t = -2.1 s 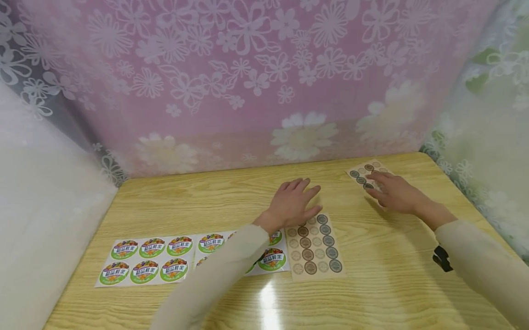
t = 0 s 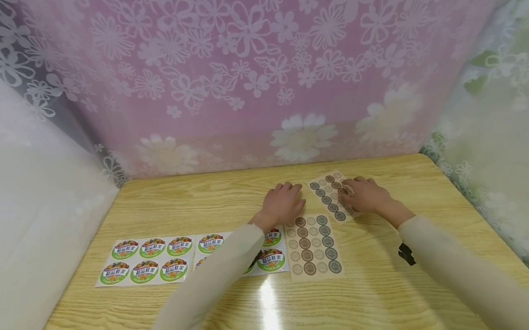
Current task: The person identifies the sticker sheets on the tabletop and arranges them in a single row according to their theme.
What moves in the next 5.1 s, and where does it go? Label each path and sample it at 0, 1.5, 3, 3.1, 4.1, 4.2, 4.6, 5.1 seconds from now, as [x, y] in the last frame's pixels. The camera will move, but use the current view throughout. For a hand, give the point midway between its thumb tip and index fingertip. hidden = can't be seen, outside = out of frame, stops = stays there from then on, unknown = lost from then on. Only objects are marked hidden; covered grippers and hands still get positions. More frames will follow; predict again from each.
tan sticker sheet with round blue and brown seals: [338, 196] [339, 196] [341, 197] [342, 197] [354, 208] [358, 213] [368, 228] [369, 240]
left hand: [309, 192] [318, 185] [315, 182] [315, 182] [328, 185] [331, 188] [340, 199] [344, 209]
right hand: [345, 190] [337, 178] [337, 177] [337, 177] [359, 180] [363, 183] [377, 200] [379, 210]

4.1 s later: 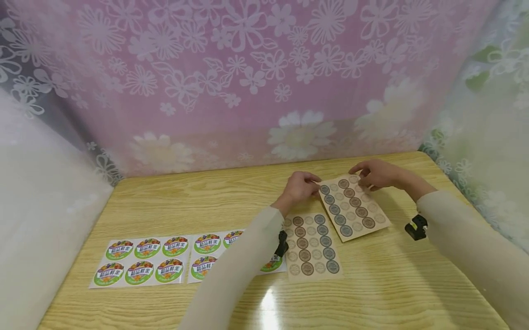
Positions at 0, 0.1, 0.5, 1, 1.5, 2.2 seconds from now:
tan sticker sheet with round blue and brown seals: [352, 207] [357, 212] [367, 228] [368, 240] [366, 241] [362, 241]
left hand: [326, 184] [329, 187] [339, 198] [342, 208] [341, 210] [338, 209]
right hand: [358, 178] [362, 182] [376, 199] [378, 210] [376, 212] [375, 213]

